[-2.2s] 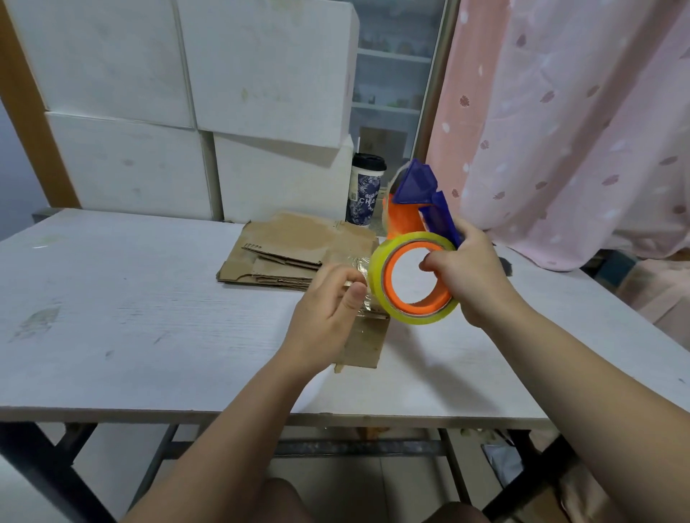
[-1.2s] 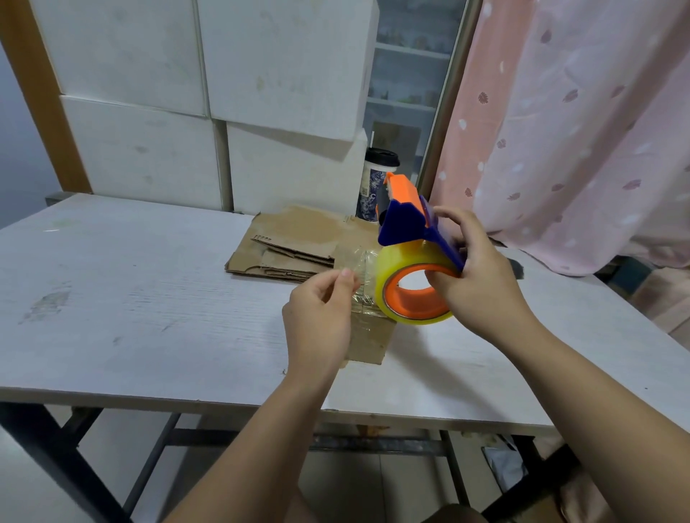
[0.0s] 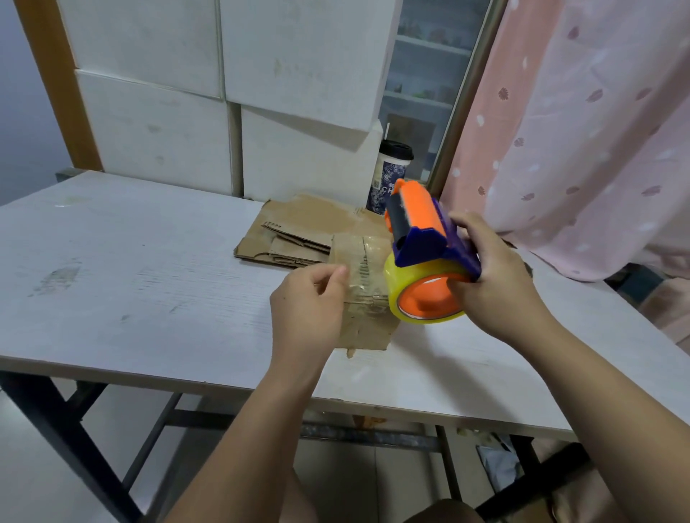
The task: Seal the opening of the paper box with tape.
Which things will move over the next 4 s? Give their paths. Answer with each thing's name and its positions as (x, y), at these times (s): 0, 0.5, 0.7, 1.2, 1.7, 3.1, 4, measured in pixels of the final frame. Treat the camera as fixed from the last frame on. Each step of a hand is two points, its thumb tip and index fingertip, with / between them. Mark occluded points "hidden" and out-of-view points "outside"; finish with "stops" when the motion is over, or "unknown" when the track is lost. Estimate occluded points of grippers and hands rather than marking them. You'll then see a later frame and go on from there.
orange and blue tape dispenser with yellow tape roll: (428, 254) (393, 258) (395, 256) (401, 248) (399, 253) (403, 253) (431, 238)
left hand: (341, 262)/(351, 288) (328, 270)/(336, 279) (325, 276)/(336, 290) (321, 282)/(328, 305) (324, 279)/(325, 286) (393, 312)/(360, 270) (378, 303)/(362, 277)
right hand: (454, 284)/(435, 223) (421, 270)/(392, 220) (424, 272)/(395, 217) (424, 272)/(400, 211) (410, 278)/(399, 218) (413, 281)/(405, 216) (454, 271)/(434, 224)

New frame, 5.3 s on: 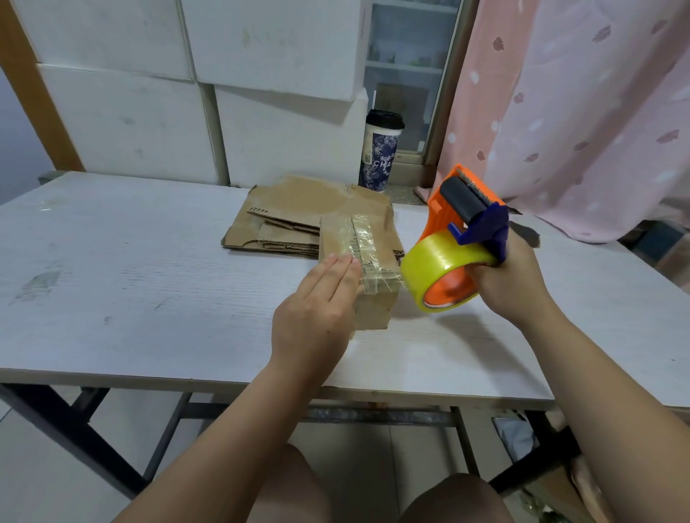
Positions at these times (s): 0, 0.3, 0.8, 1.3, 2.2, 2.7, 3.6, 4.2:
orange and blue tape dispenser with yellow tape roll: (455, 239) (454, 251) (436, 271) (411, 266) (430, 287) (445, 283) (428, 276) (432, 304)
small brown cardboard box: (360, 271) (359, 271) (344, 269) (319, 269) (318, 272) (317, 271) (317, 267) (322, 265)
left hand: (350, 280)/(351, 262) (347, 282)/(350, 264) (366, 331)/(359, 256) (360, 303)/(340, 268) (323, 291)/(339, 265) (322, 289)/(338, 263) (359, 309)/(353, 267) (370, 330)/(348, 297)
right hand: (473, 265)/(453, 230) (461, 280)/(454, 247) (437, 299)/(439, 247) (420, 297)/(418, 245) (457, 305)/(437, 262) (474, 295)/(450, 253) (443, 245)/(392, 227) (441, 260)/(389, 279)

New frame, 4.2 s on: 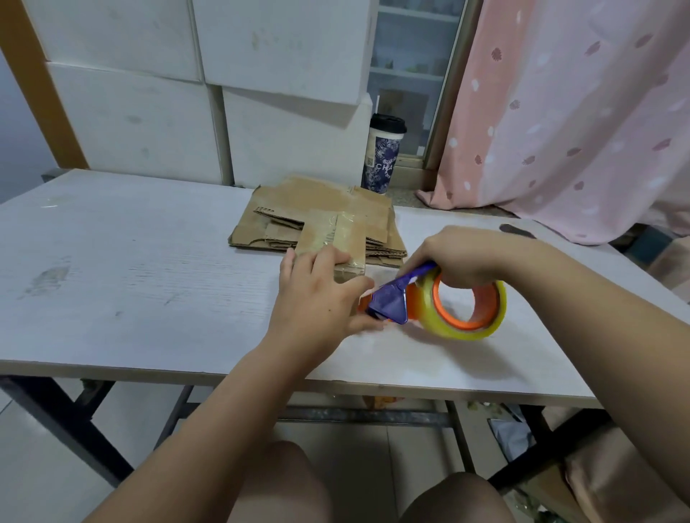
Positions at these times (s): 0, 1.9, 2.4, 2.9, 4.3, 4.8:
orange and blue tape dispenser with yellow tape roll: (437, 301) (479, 307) (460, 290) (454, 296) (463, 294) (463, 294)
left hand: (378, 325)/(357, 294) (363, 304)/(358, 309) (334, 276)/(354, 240) (333, 269)/(350, 252) (291, 272)/(308, 253) (310, 275)/(307, 267)
right hand: (446, 259)/(395, 277) (475, 326)/(465, 331) (470, 303)/(463, 295) (450, 254)/(447, 224) (371, 275)/(361, 254) (359, 279)/(356, 266)

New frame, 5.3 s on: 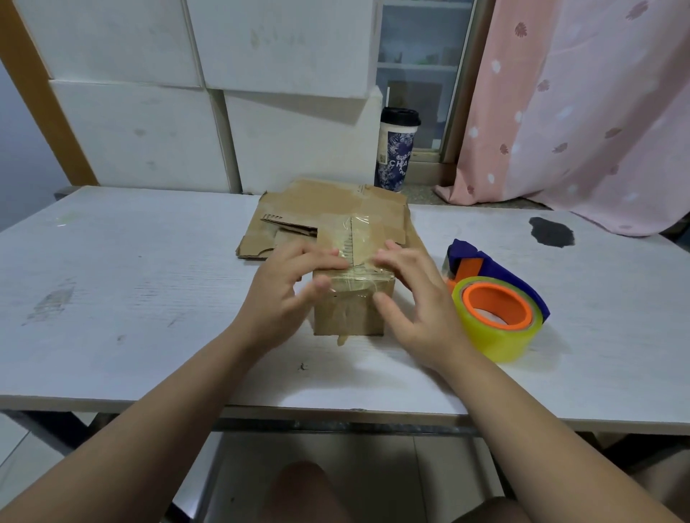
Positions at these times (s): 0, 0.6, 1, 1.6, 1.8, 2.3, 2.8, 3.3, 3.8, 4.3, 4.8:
orange and blue tape dispenser with yellow tape roll: (495, 303) (495, 303) (495, 303) (495, 303) (495, 303) (495, 303) (485, 305) (486, 286) (481, 217) (424, 225) (416, 232)
small brown cardboard box: (353, 274) (352, 275) (352, 274) (349, 283) (336, 284) (331, 298) (316, 306) (362, 301) (394, 292) (392, 312) (392, 312)
left hand: (338, 265)/(352, 259) (351, 286)/(346, 259) (348, 289)/(342, 267) (355, 280)/(360, 275) (391, 293)/(378, 286) (336, 297)/(328, 254) (272, 272)/(302, 271) (361, 318)/(355, 272) (389, 249)/(372, 296) (398, 207)/(405, 217) (350, 246)/(370, 247)
right hand: (374, 288)/(368, 263) (356, 288)/(372, 271) (367, 284)/(369, 270) (399, 285)/(365, 266) (416, 287)/(382, 253) (368, 304)/(367, 296) (502, 293)/(493, 247) (505, 300)/(505, 294) (483, 228)/(484, 205) (443, 236)/(443, 164) (443, 249)/(432, 170)

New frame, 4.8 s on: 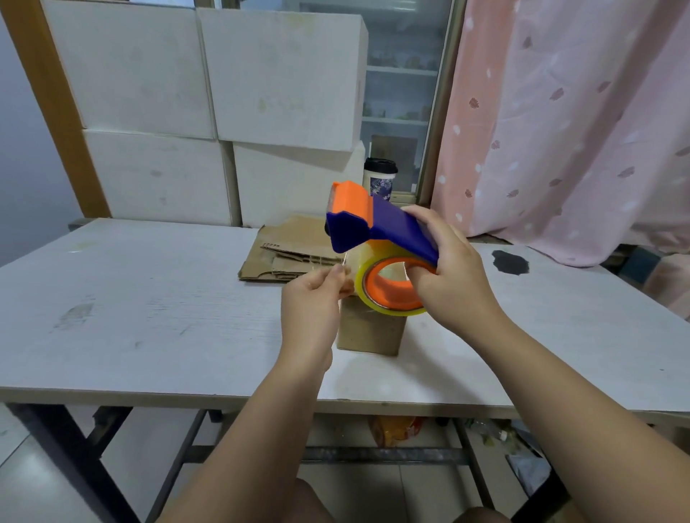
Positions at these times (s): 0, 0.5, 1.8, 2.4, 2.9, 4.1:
orange and blue tape dispenser with yellow tape roll: (386, 250) (385, 242) (388, 250) (391, 248) (375, 255) (407, 242)
left hand: (337, 263)/(353, 264) (340, 279)/(339, 277) (329, 306)/(322, 295) (360, 302)/(349, 267) (350, 311)/(355, 296) (350, 329)/(357, 289)
right hand: (408, 265)/(397, 206) (389, 264)/(401, 238) (398, 291)/(404, 237) (395, 278)/(402, 237) (392, 267)/(389, 206) (419, 262)/(407, 214)

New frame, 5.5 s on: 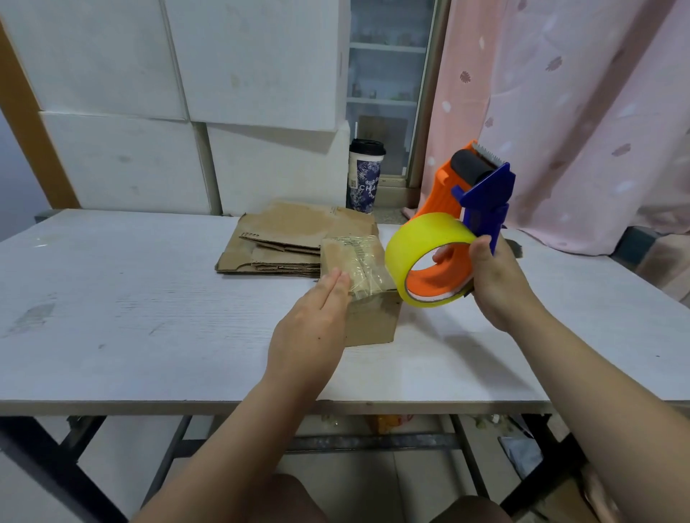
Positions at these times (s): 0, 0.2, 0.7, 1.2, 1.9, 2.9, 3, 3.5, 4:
orange and blue tape dispenser with yellow tape roll: (448, 228) (442, 225) (443, 245) (431, 256) (424, 273) (411, 282) (413, 284) (437, 292) (453, 301)
small brown cardboard box: (360, 289) (360, 289) (355, 288) (339, 293) (331, 284) (324, 307) stops
left hand: (328, 320)/(337, 281) (325, 326)/(337, 282) (303, 331)/(321, 284) (305, 306)/(320, 269) (371, 282)/(357, 269) (367, 266)/(374, 255) (366, 266)/(372, 250) (367, 269)/(369, 245) (366, 269)/(366, 245)
right hand: (482, 237)/(449, 215) (463, 222)/(449, 210) (451, 240)/(438, 203) (442, 253)/(430, 225) (437, 269)/(426, 241) (420, 289)/(403, 236) (415, 297)/(405, 239) (441, 302)/(430, 256) (464, 309)/(451, 255)

